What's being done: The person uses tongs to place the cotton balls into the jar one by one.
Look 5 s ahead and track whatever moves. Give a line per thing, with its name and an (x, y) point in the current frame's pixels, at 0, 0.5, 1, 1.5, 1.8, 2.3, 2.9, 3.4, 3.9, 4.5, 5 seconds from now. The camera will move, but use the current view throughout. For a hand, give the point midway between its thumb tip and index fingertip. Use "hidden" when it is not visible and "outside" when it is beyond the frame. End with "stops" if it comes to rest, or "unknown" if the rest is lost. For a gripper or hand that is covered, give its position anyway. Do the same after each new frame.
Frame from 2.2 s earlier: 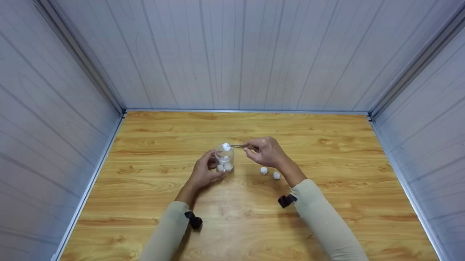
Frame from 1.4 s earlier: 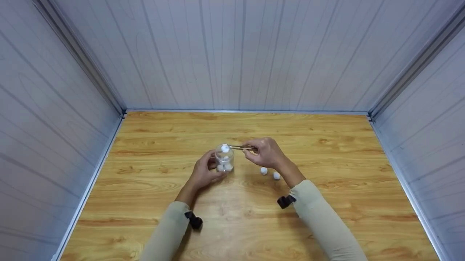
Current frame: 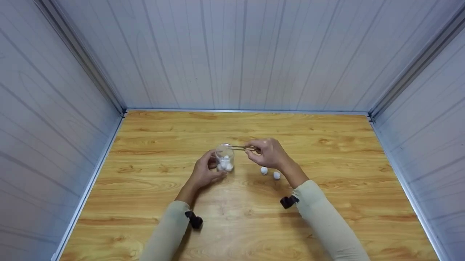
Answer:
small gold metal tongs: (245, 149) (253, 150) (265, 151) (275, 151) (278, 155) (277, 161) (277, 167) (276, 168) (276, 167) (276, 166) (278, 159)
white cotton ball: (264, 170) (264, 170) (264, 170) (264, 170) (264, 170) (264, 170) (264, 170) (264, 171) (263, 169) (263, 169) (265, 161)
right hand: (243, 148) (253, 150) (266, 152) (275, 152) (277, 156) (277, 162) (275, 167) (274, 168) (274, 166) (275, 167) (278, 160)

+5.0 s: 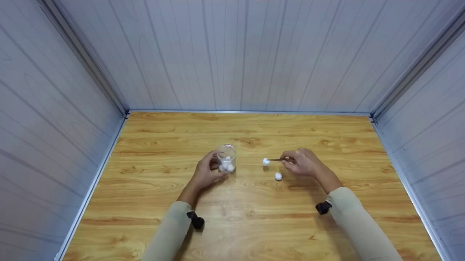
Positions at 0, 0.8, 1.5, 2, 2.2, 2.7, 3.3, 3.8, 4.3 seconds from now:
small gold metal tongs: (280, 159) (282, 150) (274, 145) (267, 143) (264, 144) (254, 144) (246, 145) stops
white cotton ball: (266, 162) (267, 151) (258, 145) (249, 142) (246, 143) (237, 144) (229, 146) (230, 159) hidden
right hand: (280, 161) (281, 151) (272, 147) (265, 144) (262, 145) (253, 145) (245, 146) stops

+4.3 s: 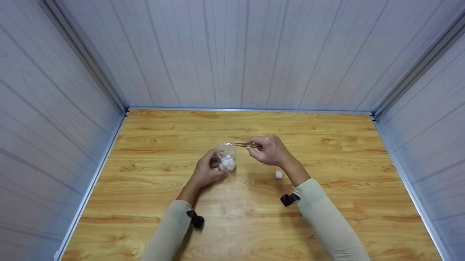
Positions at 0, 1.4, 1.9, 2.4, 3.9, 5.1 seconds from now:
small gold metal tongs: (246, 145) (260, 157) (268, 160) (277, 165) (288, 170) (290, 170)
right hand: (245, 146) (260, 158) (268, 160) (277, 165) (289, 171) (289, 172)

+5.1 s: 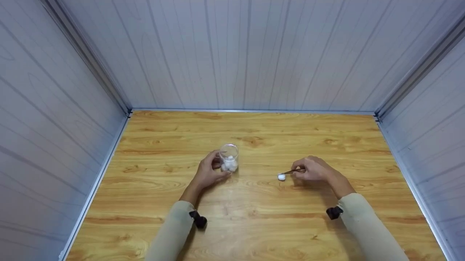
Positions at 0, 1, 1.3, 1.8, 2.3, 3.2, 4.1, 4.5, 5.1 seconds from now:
small gold metal tongs: (293, 171) (295, 162) (295, 160) (294, 156) (291, 151) (282, 148) (270, 143) (264, 143) (251, 145)
white cotton ball: (282, 177) (282, 167) (282, 165) (280, 160) (277, 154) (267, 150) (255, 144) (247, 145) (234, 147)
right hand: (291, 172) (292, 163) (293, 161) (292, 158) (288, 152) (279, 149) (267, 144) (260, 144) (247, 146)

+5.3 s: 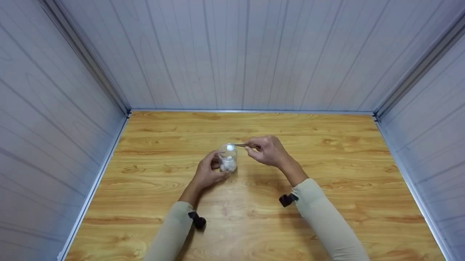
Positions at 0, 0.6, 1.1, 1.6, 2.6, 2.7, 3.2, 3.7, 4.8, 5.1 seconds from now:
small gold metal tongs: (246, 145) (244, 148) (243, 147) (247, 146) (265, 144) (267, 144) (278, 144) (281, 145) (277, 145) (277, 145)
white cotton ball: (230, 147) (229, 149) (228, 159) hidden hidden hidden hidden hidden hidden hidden
right hand: (243, 146) (241, 148) (241, 147) (245, 147) (262, 144) (264, 144) (274, 145) (278, 145) (277, 150) (277, 151)

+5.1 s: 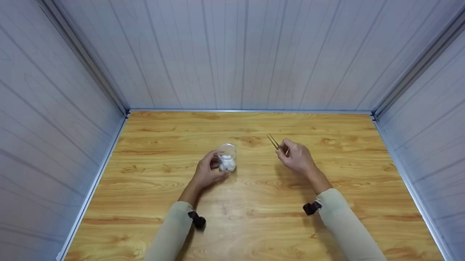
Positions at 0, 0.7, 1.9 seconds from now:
small gold metal tongs: (276, 144) (275, 146) (272, 162)
right hand: (276, 150) (274, 154) (270, 163)

